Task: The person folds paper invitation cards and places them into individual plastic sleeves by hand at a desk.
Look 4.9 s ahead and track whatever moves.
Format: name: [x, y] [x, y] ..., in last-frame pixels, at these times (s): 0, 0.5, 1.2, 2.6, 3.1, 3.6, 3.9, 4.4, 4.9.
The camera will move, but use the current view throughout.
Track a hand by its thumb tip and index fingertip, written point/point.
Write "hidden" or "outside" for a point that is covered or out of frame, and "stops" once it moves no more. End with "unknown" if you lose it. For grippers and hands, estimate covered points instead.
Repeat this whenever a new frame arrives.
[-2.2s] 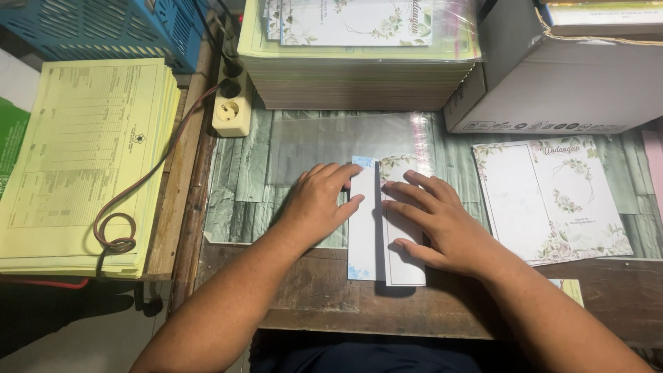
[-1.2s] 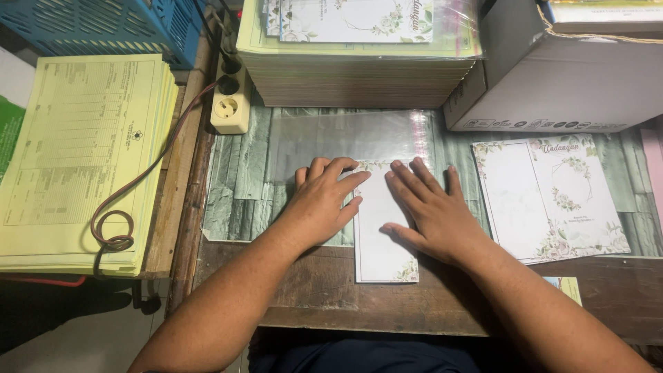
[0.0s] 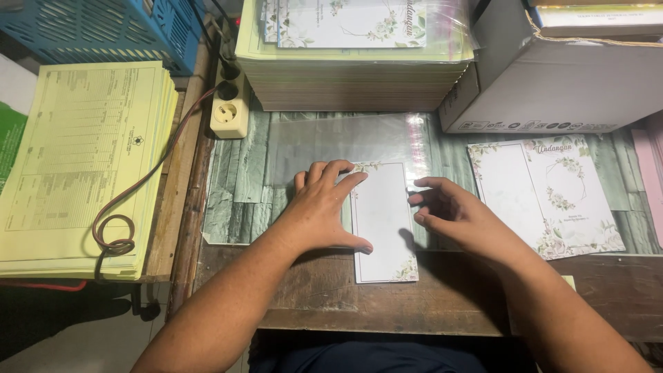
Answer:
folded floral invitation card: [383, 222] [404, 249] [409, 264] [418, 291] [446, 302] [475, 160] [484, 141] [471, 138] [456, 141]
clear plastic sleeve: [347, 143] [347, 143] [348, 147] [367, 211] [351, 221] [342, 232] [348, 242] [357, 258] [356, 260]
left hand: [367, 251]/[364, 179] [365, 190]/[360, 160] [349, 181]/[353, 177] [349, 170]/[349, 161] [346, 171]/[345, 173] [359, 180]/[345, 183] [359, 191]/[366, 175] [369, 203]/[372, 190] [372, 211]/[373, 188]
right hand: [418, 221]/[413, 185] [413, 231]/[408, 220] [414, 246]/[407, 238] [404, 265]/[406, 264] [426, 269]/[422, 255] [477, 190]/[468, 163] [472, 175]/[475, 159] [459, 170]/[475, 173] [454, 171]/[461, 161]

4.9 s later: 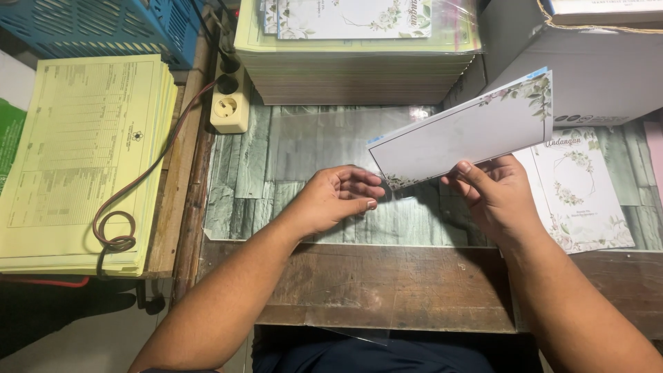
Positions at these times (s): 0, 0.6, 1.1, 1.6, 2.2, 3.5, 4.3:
folded floral invitation card: [463, 133] [461, 131] [444, 148] [426, 165] [416, 185] [355, 251] [393, 208]
clear plastic sleeve: [360, 254] [365, 254] [373, 256] [368, 250] [361, 247] [360, 245] [397, 196]
right hand: [461, 163]/[468, 153] [459, 165]/[466, 152] [453, 174]/[455, 161] [434, 198]/[432, 184] [462, 172]/[468, 144] [421, 227]/[409, 211] [476, 165]/[491, 121]

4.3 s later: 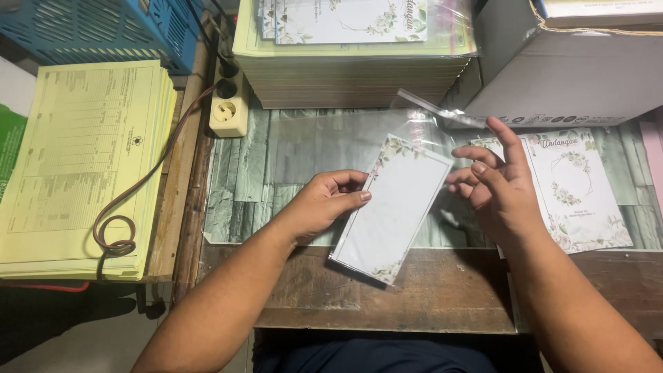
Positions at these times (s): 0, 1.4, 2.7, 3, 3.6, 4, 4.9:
folded floral invitation card: [392, 209] [400, 189] [404, 179] [321, 133] outside outside outside
clear plastic sleeve: [396, 197] [400, 178] [407, 165] [321, 121] outside outside outside
left hand: [370, 196]/[374, 183] [365, 189]/[366, 175] [366, 195]/[359, 189] [305, 128]/[297, 127] outside outside [369, 195]/[373, 179]
right hand: [474, 166]/[489, 122] [432, 198]/[432, 177] [437, 192]/[436, 168] [434, 199]/[424, 180] [431, 207]/[419, 196] [429, 211]/[419, 201] [490, 191]/[511, 157]

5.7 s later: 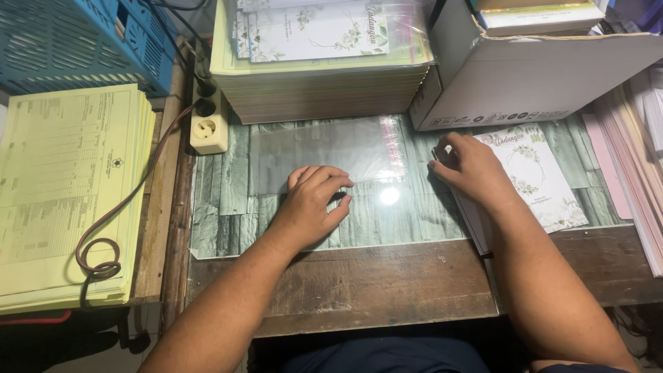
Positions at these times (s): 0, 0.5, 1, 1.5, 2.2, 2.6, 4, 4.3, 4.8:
folded floral invitation card: [513, 186] [511, 186] [511, 187] [502, 194] [398, 199] [392, 210] [375, 223] [370, 220] [369, 212]
left hand: [347, 201]/[350, 188] [346, 202]/[349, 190] [346, 203]/[351, 193] [349, 203]/[351, 196] [325, 179]/[335, 161] [336, 186]/[327, 153] [342, 190]/[336, 150] [338, 184]/[338, 150] [339, 180]/[331, 146]
right hand: [433, 163]/[440, 149] [438, 165]/[452, 132] [447, 181]/[470, 149] [499, 174]/[497, 135] [450, 156]/[451, 144] [425, 175]/[440, 156] [382, 248]/[361, 204] [374, 256]/[355, 210] [396, 209]/[410, 147]

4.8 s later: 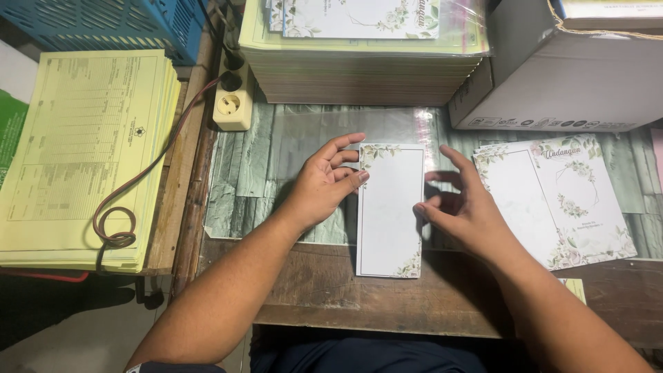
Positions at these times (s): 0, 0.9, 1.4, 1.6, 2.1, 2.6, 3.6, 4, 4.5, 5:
folded floral invitation card: [391, 211] [382, 227] [381, 228] [387, 231] [382, 226] [384, 224] [378, 221] [377, 218] [416, 278] [423, 286]
left hand: [363, 174]/[359, 136] [391, 257]/[399, 185] [388, 278]/[388, 178] [388, 280]/[390, 178] [384, 218]/[360, 153] [384, 214]/[365, 155] [378, 213]/[359, 155] [376, 214]/[359, 158] [360, 164]/[360, 138] [360, 173]/[365, 167]
right hand: [420, 212]/[446, 147] [396, 259]/[400, 206] [391, 277]/[404, 219] [390, 224]/[401, 180] [437, 197]/[444, 177] [486, 186]/[502, 150] [408, 219]/[403, 190] [408, 203]/[395, 193] [422, 273]/[443, 277] [416, 277]/[448, 272]

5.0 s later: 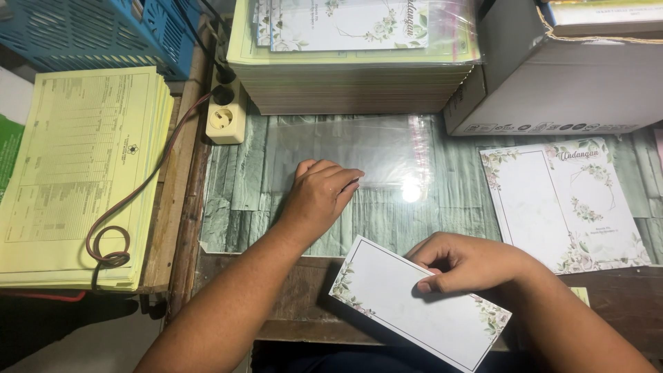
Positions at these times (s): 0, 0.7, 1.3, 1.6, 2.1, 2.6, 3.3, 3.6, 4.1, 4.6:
folded floral invitation card: [420, 303] [422, 194] [386, 244] [389, 261] [404, 286] [433, 296] [483, 153] [489, 145] [477, 150] [443, 154]
clear plastic sleeve: [348, 151] [373, 181] [375, 154] [360, 204] [362, 219] [353, 231] [358, 247] [360, 257] [362, 263] [371, 263]
left hand: [355, 185]/[359, 179] [330, 167]/[339, 154] [347, 169]/[358, 167] [354, 176]/[350, 173] [357, 182]/[348, 166] [354, 179]/[354, 177] [360, 195]/[362, 178] [367, 210]/[370, 185] [371, 210]/[375, 192] [370, 202]/[370, 189]
right hand: [413, 293]/[445, 287] [445, 213]/[444, 222] [409, 241]/[418, 254] [407, 260]/[417, 272] [411, 282]/[430, 290] [432, 286]/[455, 286] [471, 183]/[466, 167] [472, 177]/[476, 195] [463, 178]/[461, 191] [451, 185]/[459, 169]

